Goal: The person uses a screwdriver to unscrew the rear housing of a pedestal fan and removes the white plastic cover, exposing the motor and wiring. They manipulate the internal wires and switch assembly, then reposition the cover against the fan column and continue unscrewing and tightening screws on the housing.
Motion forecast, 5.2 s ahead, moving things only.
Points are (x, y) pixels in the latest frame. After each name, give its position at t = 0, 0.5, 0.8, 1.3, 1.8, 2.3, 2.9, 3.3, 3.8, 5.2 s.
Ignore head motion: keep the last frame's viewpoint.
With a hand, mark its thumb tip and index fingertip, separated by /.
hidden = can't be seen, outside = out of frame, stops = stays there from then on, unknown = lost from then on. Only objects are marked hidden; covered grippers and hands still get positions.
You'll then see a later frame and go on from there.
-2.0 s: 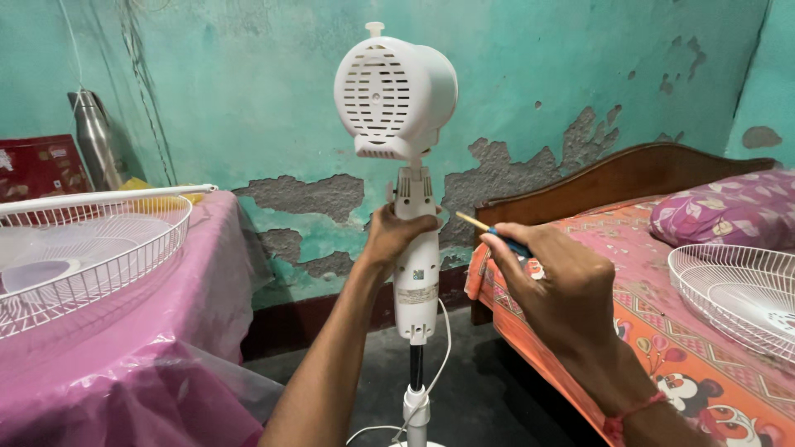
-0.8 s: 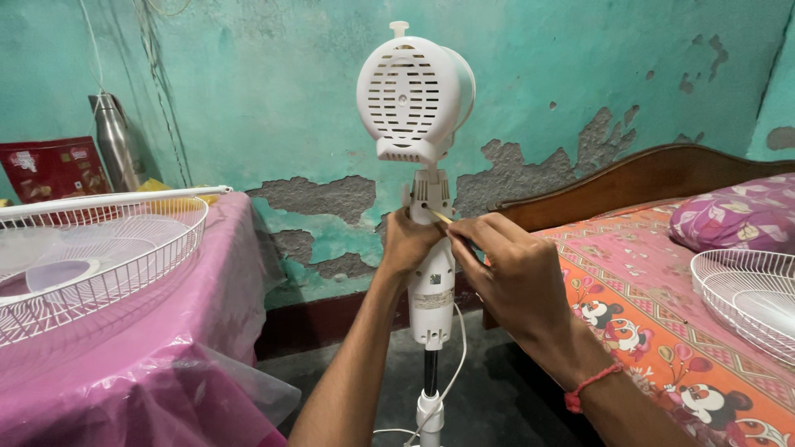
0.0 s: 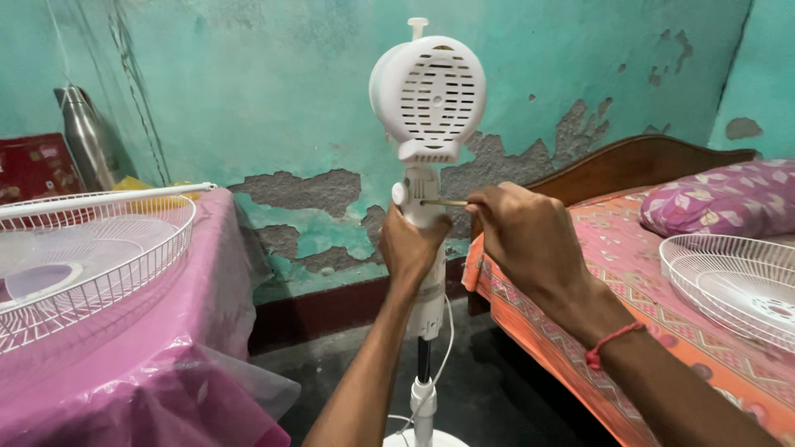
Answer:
white pedestal fan: (425, 242) (420, 241) (413, 241) (413, 243) (414, 238) (424, 242) (422, 243) (422, 243) (423, 243) (393, 229)
blue-handled screwdriver with yellow shaft: (472, 204) (472, 205) (462, 205) (473, 215) (455, 206) (514, 216) (459, 230) (450, 223) (441, 214) (489, 219)
left hand: (448, 216)/(418, 201) (452, 211)/(446, 195) (452, 212)/(443, 194) (438, 217)/(452, 207) (434, 214)/(378, 177) (446, 221)/(440, 213) (442, 219)/(436, 212) (440, 219)/(437, 214) (440, 218)/(437, 211) (437, 209)/(384, 181)
right hand: (473, 207)/(476, 201) (475, 187)/(484, 186) (489, 228)/(480, 199) (488, 210)/(491, 222) (457, 207)/(487, 221) (523, 217)/(533, 208) (461, 246)/(468, 229) (448, 234)/(455, 223) (433, 224)/(443, 214) (493, 205)/(487, 229)

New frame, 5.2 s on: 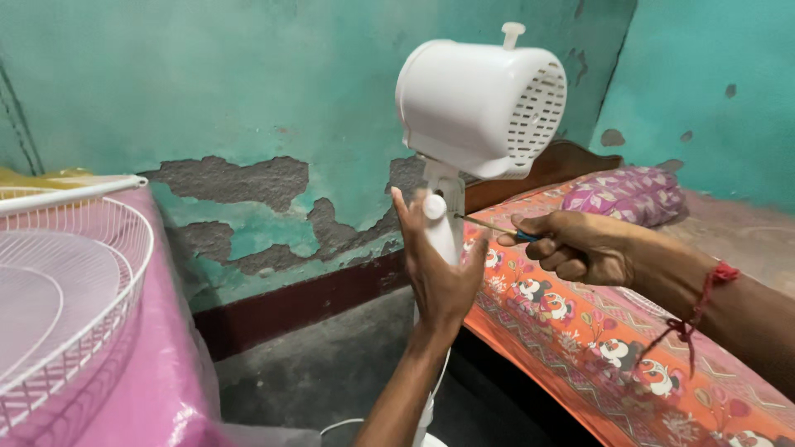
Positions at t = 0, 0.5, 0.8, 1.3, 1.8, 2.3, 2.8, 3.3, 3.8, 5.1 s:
blue-handled screwdriver with yellow shaft: (513, 232) (512, 224) (506, 232) (505, 228) (511, 238) (536, 244) (525, 258) (519, 246) (521, 323) (488, 296)
left hand: (491, 229)/(428, 194) (484, 226)/(440, 189) (474, 253)/(468, 243) (470, 251)/(465, 238) (470, 244)/(452, 224) (471, 244)/(462, 231) (462, 241)/(455, 230) (460, 242)/(457, 231) (457, 240)/(451, 223) (458, 241)/(448, 233)
right hand: (519, 220)/(509, 242) (537, 242)/(523, 221) (521, 248)/(511, 231) (505, 226)/(503, 236) (516, 228)/(501, 248) (547, 249)/(541, 247) (532, 261)/(521, 250) (524, 254)/(519, 239) (524, 326)/(520, 310) (490, 316)/(487, 304)

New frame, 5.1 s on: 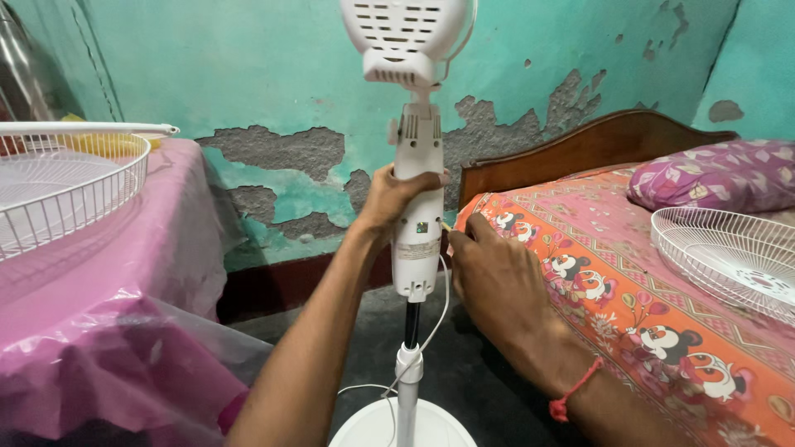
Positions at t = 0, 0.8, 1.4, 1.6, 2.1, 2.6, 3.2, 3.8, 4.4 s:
blue-handled screwdriver with yellow shaft: (457, 235) (478, 225) (487, 228) (484, 226) (488, 228) (484, 233) (488, 238) (475, 233) (523, 235)
left hand: (440, 182)/(436, 178) (464, 230)/(465, 220) (476, 234)/(470, 224) (475, 240)/(477, 225) (474, 237)/(477, 222) (478, 250)/(479, 229) (486, 247)/(493, 222) (459, 249)/(474, 205) (428, 188)/(419, 199)
right hand: (457, 256)/(456, 244) (481, 210)/(489, 215) (518, 224)/(524, 273) (503, 260)/(509, 233) (507, 220)/(510, 224) (483, 250)/(505, 258) (495, 251)/(509, 260) (482, 242)/(493, 254) (541, 233)/(532, 258)

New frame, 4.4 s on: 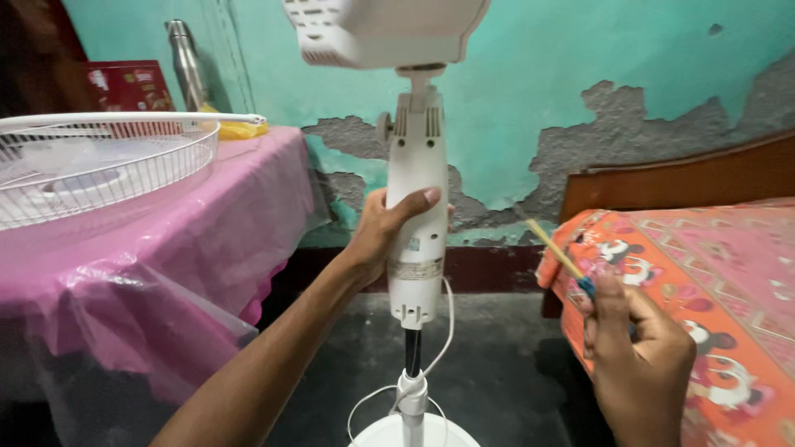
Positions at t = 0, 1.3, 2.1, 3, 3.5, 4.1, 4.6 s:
blue-handled screwdriver with yellow shaft: (580, 278) (463, 307) (437, 287) (452, 270) (438, 270) (430, 269) (424, 275)
left hand: (433, 196)/(441, 207) (421, 279)/(426, 243) (423, 280)/(427, 244) (424, 257)/(414, 239) (429, 263)/(424, 235) (428, 270)/(427, 233) (436, 261)/(440, 242)
right hand: (605, 281)/(590, 313) (469, 322)/(480, 305) (444, 308)/(450, 285) (452, 271)/(474, 295) (458, 283)/(479, 283) (447, 282)/(468, 286) (431, 302)/(446, 278)

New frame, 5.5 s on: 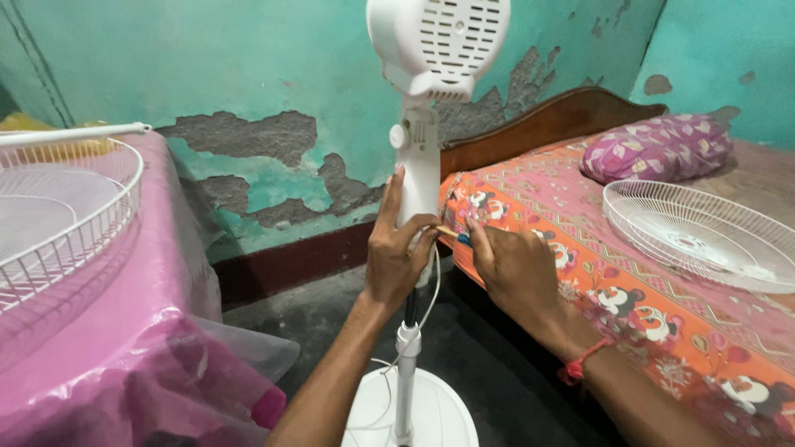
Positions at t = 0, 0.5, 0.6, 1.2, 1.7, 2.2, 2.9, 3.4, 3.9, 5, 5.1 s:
blue-handled screwdriver with yellow shaft: (460, 237) (463, 233) (460, 234) (457, 240) (512, 255) (461, 252) (452, 245) (462, 241) (458, 242) (433, 236) (433, 236)
left hand: (441, 231)/(438, 219) (444, 234)/(436, 212) (439, 227)/(436, 217) (437, 225)/(376, 167) (437, 224)/(418, 200) (437, 222)/(413, 200) (440, 222)/(414, 200) (451, 246)/(444, 216) (451, 241)/(455, 228) (434, 232)/(420, 205) (432, 231)/(420, 208)
right hand: (472, 226)/(486, 251) (472, 228)/(481, 245) (467, 224)/(479, 250) (464, 237)/(471, 257) (524, 257)/(521, 253) (464, 258)/(475, 256) (451, 250)/(464, 244) (462, 237)/(475, 236) (664, 297)/(700, 244) (436, 248)/(436, 236) (437, 249)/(438, 241)

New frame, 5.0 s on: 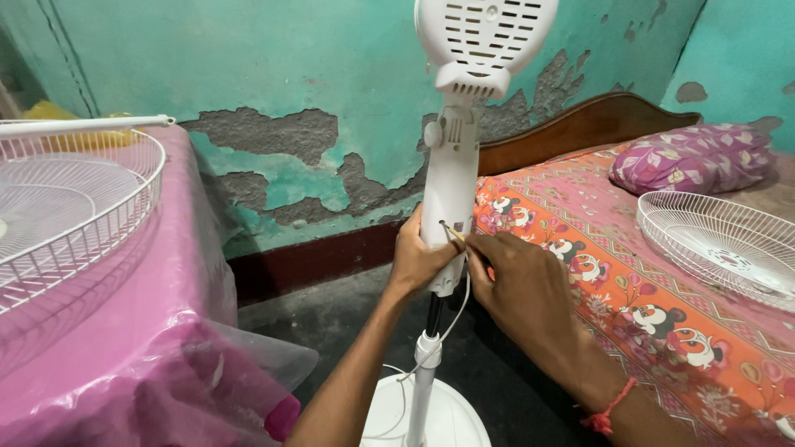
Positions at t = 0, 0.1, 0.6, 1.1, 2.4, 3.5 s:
white pedestal fan: (450, 201) (451, 200) (450, 198) (450, 198) (436, 190) (435, 279)
blue-handled screwdriver with yellow shaft: (468, 243) (468, 243) (462, 237) (473, 243) (494, 282) outside
left hand: (464, 238)/(450, 209) (462, 237)/(449, 211) (461, 232)/(446, 210) (464, 229)/(445, 211) (447, 249)/(449, 233) (406, 336)/(390, 335)
right hand: (471, 256)/(472, 243) (471, 257)/(472, 248) (463, 239)/(469, 241) (482, 246)/(483, 245) (503, 289)/(498, 279) outside

